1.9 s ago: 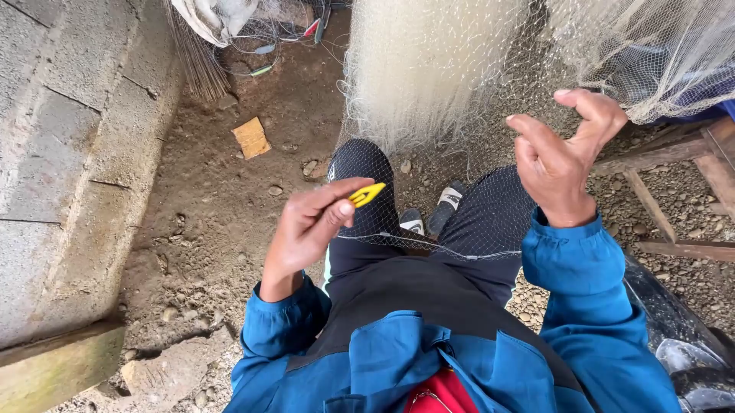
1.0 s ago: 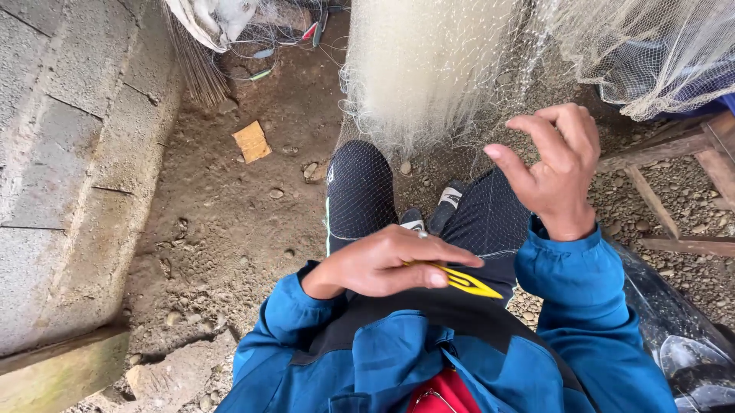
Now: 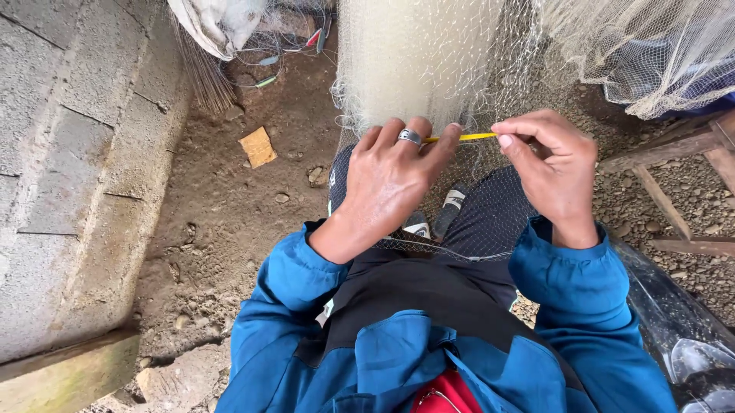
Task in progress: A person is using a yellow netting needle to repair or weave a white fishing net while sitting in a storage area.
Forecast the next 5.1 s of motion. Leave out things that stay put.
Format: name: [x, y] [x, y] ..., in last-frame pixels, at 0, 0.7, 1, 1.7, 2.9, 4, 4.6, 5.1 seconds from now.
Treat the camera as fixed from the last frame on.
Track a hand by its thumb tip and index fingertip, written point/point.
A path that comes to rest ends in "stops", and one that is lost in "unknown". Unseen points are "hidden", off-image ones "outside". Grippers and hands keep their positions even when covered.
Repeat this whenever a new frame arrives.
yellow netting needle: [446, 138] [510, 166] [425, 104] [284, 33] [174, 27] [47, 233] [55, 214] [154, 148]
white fishing net: [436, 86] [442, 82] [439, 85] [439, 85] [426, 93] [386, 82] [375, 78] [387, 89]
left hand: [434, 139]/[452, 128] [497, 162]/[510, 155] [426, 115]/[447, 106] [286, 62]/[319, 39] [76, 46]/[47, 11] [77, 237]/[82, 237] [76, 215]/[82, 209] [170, 161]/[178, 142]
right hand: [499, 135]/[498, 126] [489, 155]/[484, 137] [493, 158]/[486, 114] [445, 106]/[461, 105] [447, 112]/[451, 119] [436, 103]/[448, 99] [447, 114]/[444, 115] [470, 139]/[465, 141]

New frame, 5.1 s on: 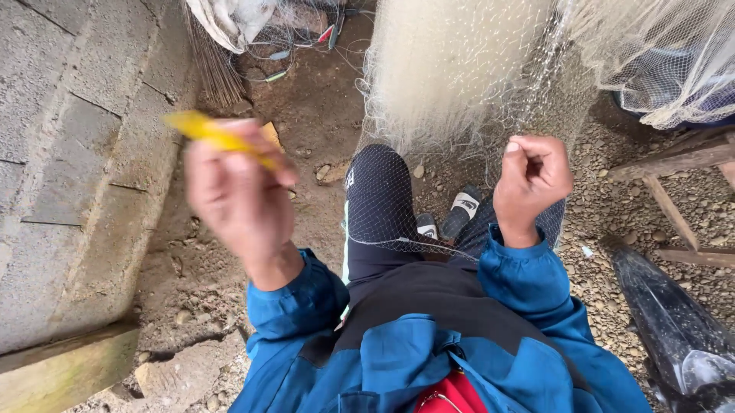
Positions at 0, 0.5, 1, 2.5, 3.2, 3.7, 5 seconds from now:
yellow netting needle: [224, 139] [474, 157] [494, 169] [405, 244] [458, 264] [482, 271] [508, 277]
white fishing net: [462, 86] [477, 92] [485, 96] [486, 96] [488, 100] [493, 98] [507, 93]
left hand: [240, 154]/[246, 133] [464, 165]/[474, 149] [484, 180]/[509, 165] [398, 244]/[416, 236] [459, 268]/[473, 251] [481, 271]/[501, 260] [505, 278]/[534, 270]
right hand: [519, 142]/[515, 143] [536, 154]/[532, 152] [528, 159]/[524, 162] [542, 141]/[531, 136] [549, 147]/[542, 143] [552, 150]/[547, 144] [564, 152]/[568, 149]

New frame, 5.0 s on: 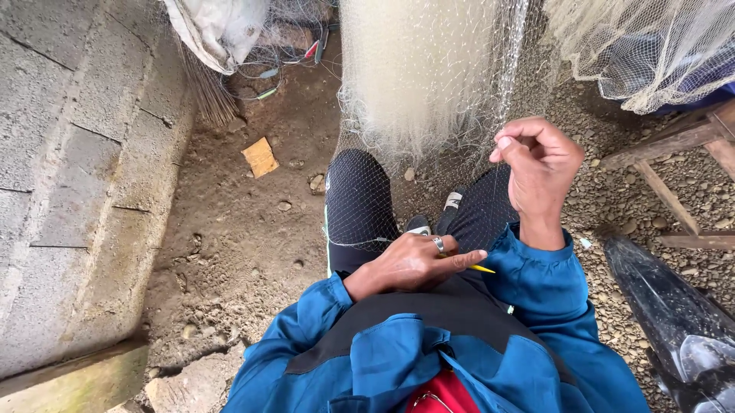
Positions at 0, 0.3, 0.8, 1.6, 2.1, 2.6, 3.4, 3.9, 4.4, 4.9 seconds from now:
yellow netting needle: [459, 264] [455, 258] [454, 130] [429, 228] [416, 241] [419, 246] [419, 170] [432, 170] [504, 167] [473, 193]
white fishing net: [436, 86] [439, 83] [426, 77] [417, 77] [413, 87] [423, 92] [422, 91] [431, 96] stops
left hand: [457, 266]/[482, 255] [451, 260]/[476, 249] [487, 139]/[486, 121] [431, 229]/[441, 207] [418, 237]/[428, 222] [431, 238]/[439, 226] [414, 177]/[428, 152] [427, 167]/[461, 153] [494, 171]/[522, 161] [451, 201]/[477, 173]
right hand: [499, 138]/[500, 134] [509, 135]/[511, 131] [494, 133]/[498, 134] [474, 118]/[473, 115] [467, 119]/[463, 119] [492, 131]/[483, 124] [493, 137]/[487, 135] [491, 155]/[489, 150] [496, 176]/[494, 176] [487, 152]/[486, 152]

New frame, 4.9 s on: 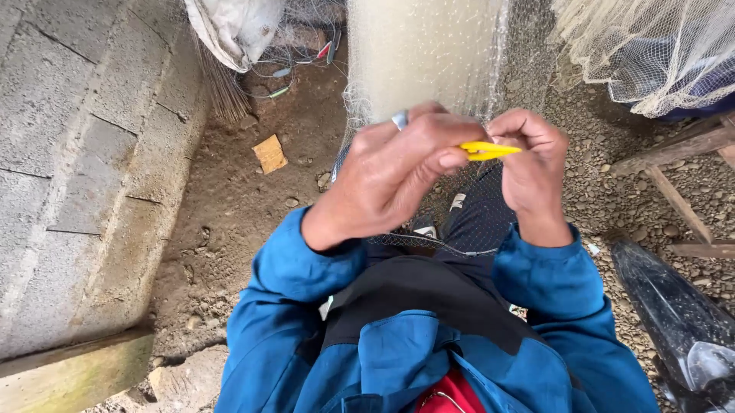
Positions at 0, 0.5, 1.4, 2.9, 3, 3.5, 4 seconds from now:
yellow netting needle: [473, 150] [412, 145] [485, 270] [453, 248] [454, 248] [425, 259] [374, 129]
white fishing net: [436, 78] [433, 81] [427, 85] [421, 75] [420, 78] [419, 72] [420, 66]
left hand: [452, 156]/[478, 133] [454, 147]/[453, 149] [512, 316]/[517, 308] [468, 256]/[489, 238] [468, 256]/[485, 236] [423, 263]/[456, 245] [378, 135]/[392, 105]
right hand: [493, 136]/[492, 135] [491, 147]/[490, 142] [487, 144]/[488, 141] [479, 146]/[477, 148] [475, 146]/[475, 149] [505, 149]/[494, 144] [515, 137]/[496, 143]

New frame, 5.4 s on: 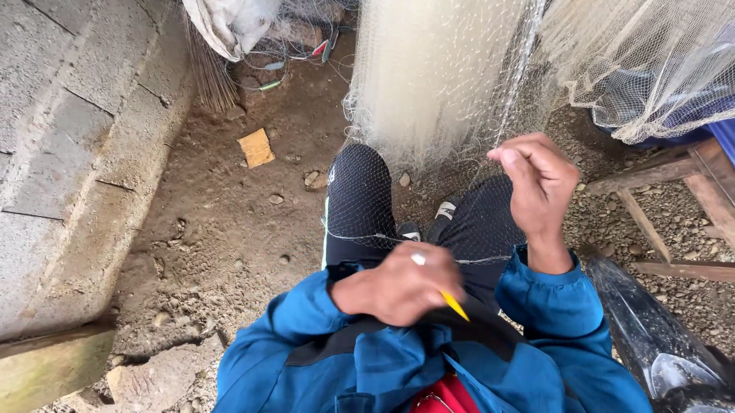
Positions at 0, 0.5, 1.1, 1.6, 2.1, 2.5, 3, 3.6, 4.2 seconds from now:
yellow netting needle: [442, 293] [415, 246] [431, 259] [434, 255] [421, 236] [398, 189] [391, 127] [377, 61] [407, 80]
white fishing net: [446, 86] [441, 92] [436, 91] [438, 92] [431, 82] stops
left hand: [439, 302]/[464, 301] [407, 246]/[424, 221] [426, 259]/[449, 243] [430, 255]/[458, 242] [419, 236]/[448, 227] [397, 188]/[425, 171] [382, 138]/[406, 112] [404, 57]/[406, 66] [435, 93]/[433, 94]
right hand: [508, 148]/[490, 155] [517, 153]/[499, 151] [504, 157]/[490, 152] [502, 156]/[490, 151] [487, 172]/[498, 167] [453, 150]/[458, 145] [369, 154]/[366, 126] [342, 198]/[361, 153] [346, 209]/[364, 166]

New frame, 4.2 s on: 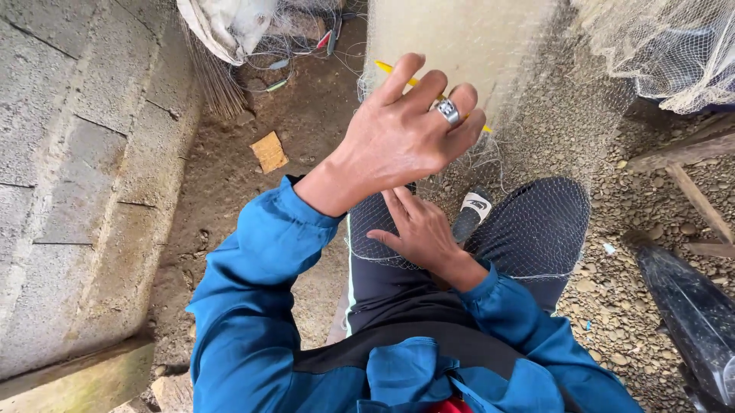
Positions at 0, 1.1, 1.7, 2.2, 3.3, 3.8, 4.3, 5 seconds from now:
yellow netting needle: [434, 96] [493, 183] [269, 308] [175, 389] outside outside [336, 211] [388, 192]
white fishing net: [473, 75] [473, 75] [473, 75] [473, 75] [441, 101] [431, 101] [433, 99] [451, 105]
left hand: [472, 110]/[469, 111] [527, 200]/[543, 211] [275, 315]/[280, 317] [170, 391]/outside outside outside [305, 194]/[330, 192] [402, 190]/[425, 185]
right hand: [369, 235]/[385, 184] [375, 244]/[393, 205] [374, 224]/[381, 181] [400, 235]/[405, 227] [469, 144]/[477, 137] [457, 142]/[463, 135] [477, 147]/[477, 145] [471, 178]/[468, 174]

